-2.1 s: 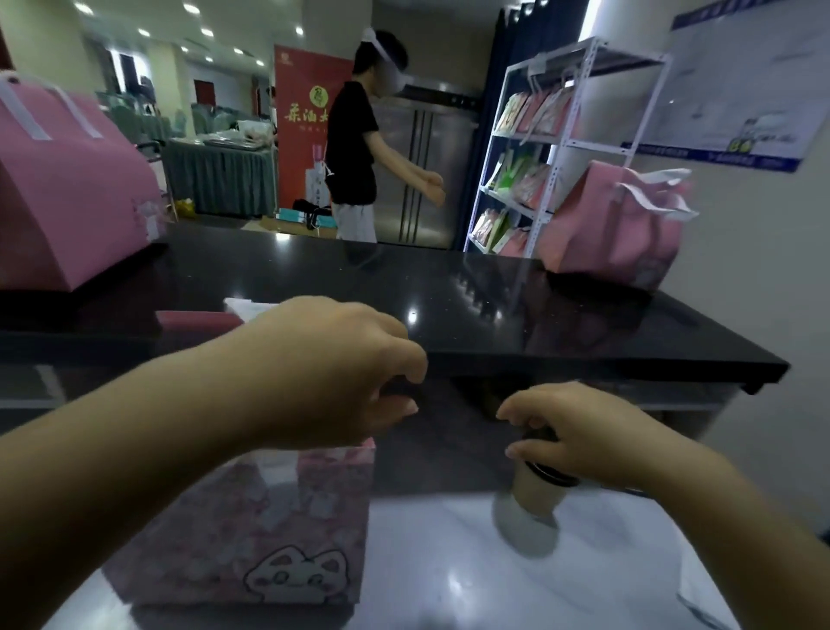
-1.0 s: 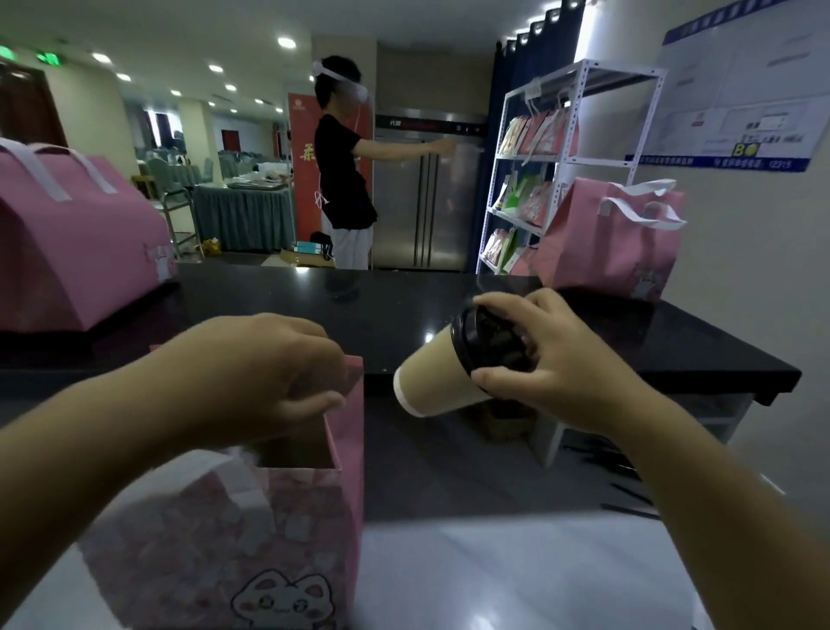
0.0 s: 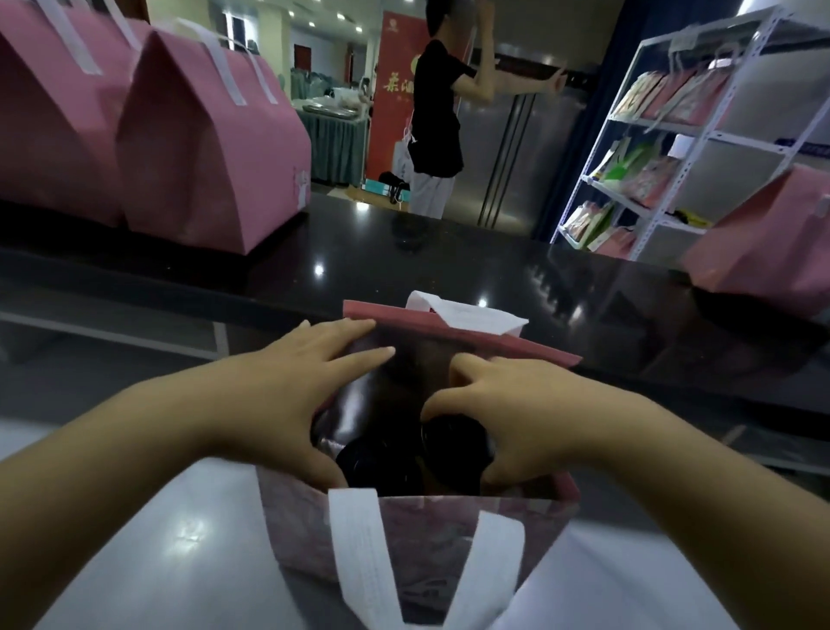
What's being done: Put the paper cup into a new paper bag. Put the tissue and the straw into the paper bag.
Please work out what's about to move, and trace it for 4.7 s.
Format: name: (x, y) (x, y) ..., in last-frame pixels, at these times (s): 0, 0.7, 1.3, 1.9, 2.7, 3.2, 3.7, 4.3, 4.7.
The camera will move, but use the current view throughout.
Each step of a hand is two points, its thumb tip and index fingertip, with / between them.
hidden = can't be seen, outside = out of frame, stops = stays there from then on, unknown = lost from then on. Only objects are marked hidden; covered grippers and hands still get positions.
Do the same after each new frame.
paper cup with black lid: (454, 448) (441, 481) hidden hidden hidden hidden hidden hidden hidden
left hand: (346, 490)/(404, 342) (359, 502)/(405, 339) (372, 447)/(402, 328) (709, 528)/(646, 425) outside outside outside outside outside
right hand: (468, 473)/(414, 401) (454, 493)/(406, 429) (456, 460)/(412, 424) (761, 524)/(708, 447) outside outside outside outside outside

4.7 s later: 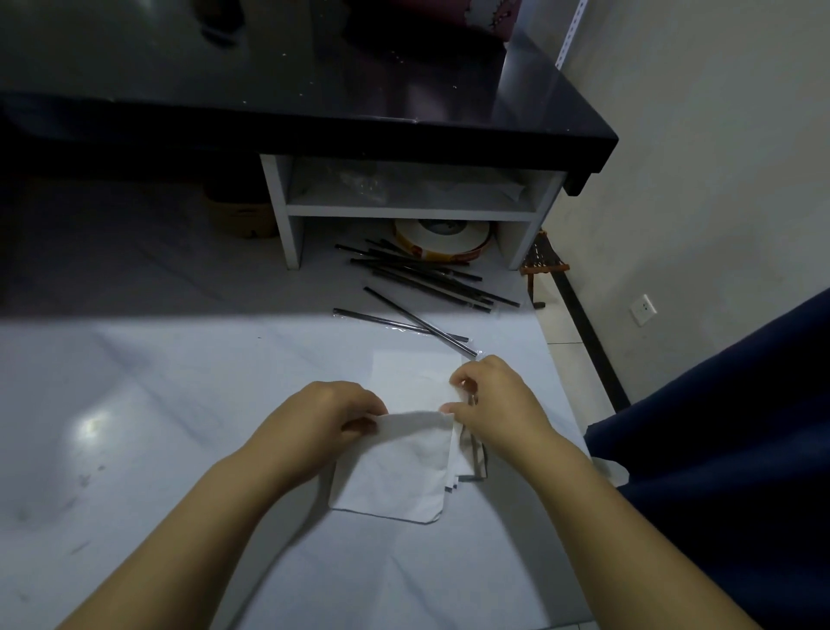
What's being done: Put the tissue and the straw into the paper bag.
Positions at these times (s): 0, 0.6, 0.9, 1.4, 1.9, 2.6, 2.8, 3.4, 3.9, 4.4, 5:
white tissues: (393, 465) (400, 451) (405, 442) (392, 419) (376, 408) outside outside hidden outside outside hidden
wrapped black straws: (412, 325) (412, 325) (412, 325) (401, 324) (404, 318) (101, 211) outside outside hidden hidden hidden
left hand: (370, 420)/(385, 412) (382, 414)/(380, 408) (379, 400)/(384, 397) (373, 390)/(374, 360) (351, 372)/(346, 379) outside outside unknown
right hand: (439, 405)/(449, 385) (459, 391)/(453, 392) (462, 400)/(454, 399) (433, 342)/(442, 327) (469, 338)/(453, 320) (190, 270)/(160, 225) outside outside outside outside outside

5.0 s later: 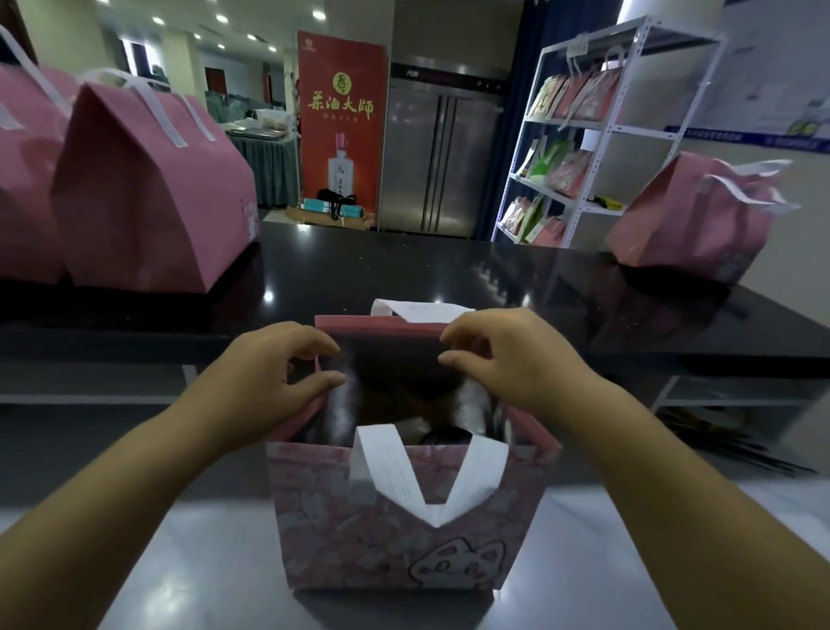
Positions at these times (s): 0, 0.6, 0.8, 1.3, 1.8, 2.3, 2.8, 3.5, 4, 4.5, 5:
pink cat-print bag with white handles: (405, 465) (406, 472) (407, 472) (413, 474) (416, 481) (414, 492) (413, 500) (411, 502) (410, 506) (408, 502) (380, 354)
left hand: (345, 378)/(344, 346) (345, 457)/(347, 385) (342, 444)/(358, 394) (358, 447)/(375, 417) (357, 432)/(377, 408) (349, 420)/(371, 404) (342, 460)/(366, 420) (402, 425)/(412, 393) (379, 423)/(379, 404) (315, 425)/(342, 415) (207, 215)/(256, 170)
right hand: (440, 354)/(436, 338) (494, 457)/(488, 422) (492, 444)/(476, 417) (504, 442)/(485, 413) (499, 430)/(493, 407) (502, 424)/(490, 401) (511, 472)/(493, 432) (443, 425)/(432, 393) (465, 424)/(468, 409) (495, 415)/(491, 417) (512, 226)/(512, 216)

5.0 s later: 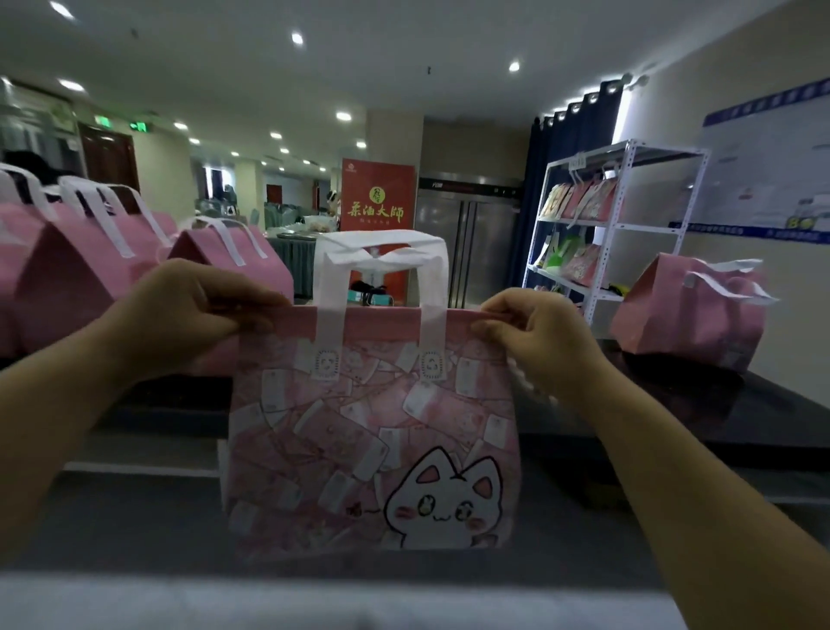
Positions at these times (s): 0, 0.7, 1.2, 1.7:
pink cat-print bag with white handles: (373, 429) (398, 336) (376, 334) (320, 321)
left hand: (254, 324)/(287, 298) (330, 281)/(335, 266) (340, 351)/(353, 309) (269, 323)/(278, 307)
right hand: (473, 328)/(470, 321) (450, 251)/(446, 257) (416, 339)/(386, 279) (352, 317)/(352, 295)

